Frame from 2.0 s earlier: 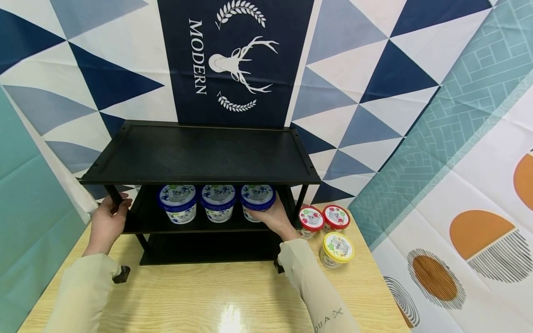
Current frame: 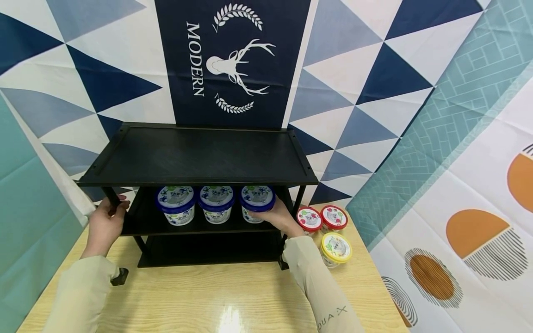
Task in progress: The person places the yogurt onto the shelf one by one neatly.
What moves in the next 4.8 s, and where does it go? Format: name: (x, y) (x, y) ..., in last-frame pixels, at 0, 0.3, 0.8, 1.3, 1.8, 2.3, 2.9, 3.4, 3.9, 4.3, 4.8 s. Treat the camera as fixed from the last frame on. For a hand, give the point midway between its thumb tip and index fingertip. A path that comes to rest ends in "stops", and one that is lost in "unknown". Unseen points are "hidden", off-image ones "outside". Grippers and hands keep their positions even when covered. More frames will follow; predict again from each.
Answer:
right hand: (266, 199) (266, 200) (274, 202) (283, 204) (292, 210) (309, 215) (331, 227) (352, 241) (362, 253) (359, 256) (355, 259)

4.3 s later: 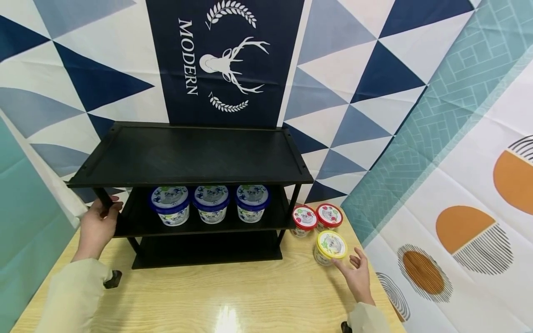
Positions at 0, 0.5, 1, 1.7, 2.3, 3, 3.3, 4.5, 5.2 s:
yogurt cup with yellow lid: (330, 248) (330, 248) (329, 247) (330, 245) (331, 245) (330, 243) (329, 245) (336, 235) (342, 224)
right hand: (354, 254) (351, 256) (346, 255) (338, 250) (339, 251) (338, 249) (336, 249) (341, 234) (348, 222)

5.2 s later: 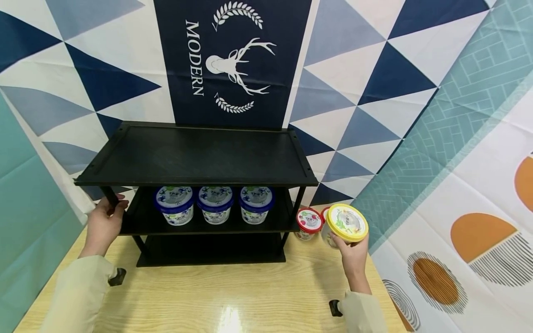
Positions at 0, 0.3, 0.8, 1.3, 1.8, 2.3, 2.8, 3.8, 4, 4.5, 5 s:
yogurt cup with yellow lid: (344, 228) (345, 221) (345, 206) (347, 193) (349, 184) (350, 175) (352, 169) (327, 160) (318, 158) (297, 156) (280, 152)
right hand: (354, 226) (356, 219) (354, 202) (357, 190) (359, 181) (359, 171) (360, 164) (337, 153) (327, 152) (306, 150) (288, 146)

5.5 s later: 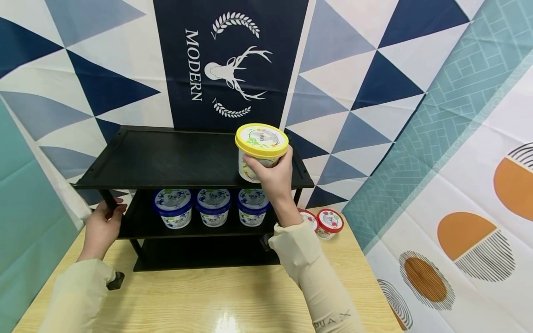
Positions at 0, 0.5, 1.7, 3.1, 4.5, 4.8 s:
yogurt cup with yellow lid: (261, 153) (243, 150) (202, 149) (176, 146) stops
right hand: (268, 146) (251, 144) (210, 139) (184, 136) stops

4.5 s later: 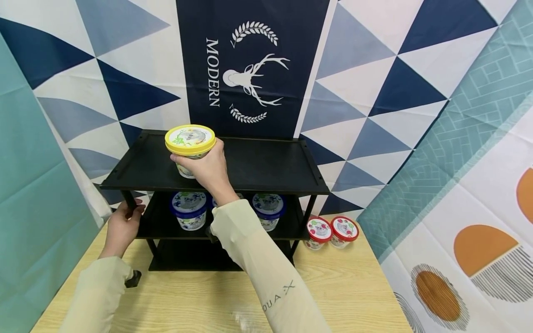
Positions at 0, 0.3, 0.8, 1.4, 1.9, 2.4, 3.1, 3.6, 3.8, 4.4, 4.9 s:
right hand: (202, 144) (202, 144) (203, 146) (227, 145) (259, 147) (282, 151) (302, 151) (327, 154) (339, 158) (356, 184) (358, 209)

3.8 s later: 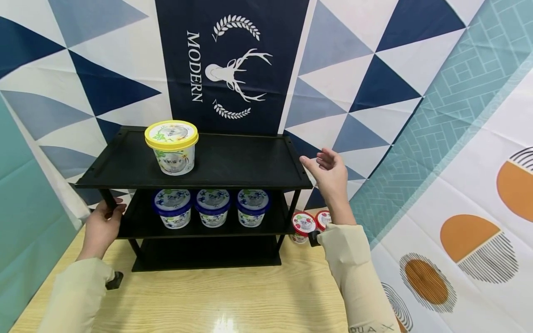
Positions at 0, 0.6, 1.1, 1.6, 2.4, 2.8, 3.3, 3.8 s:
right hand: (322, 153) (338, 179) (340, 203) (335, 219) (324, 231) (321, 233) (316, 234) (315, 234)

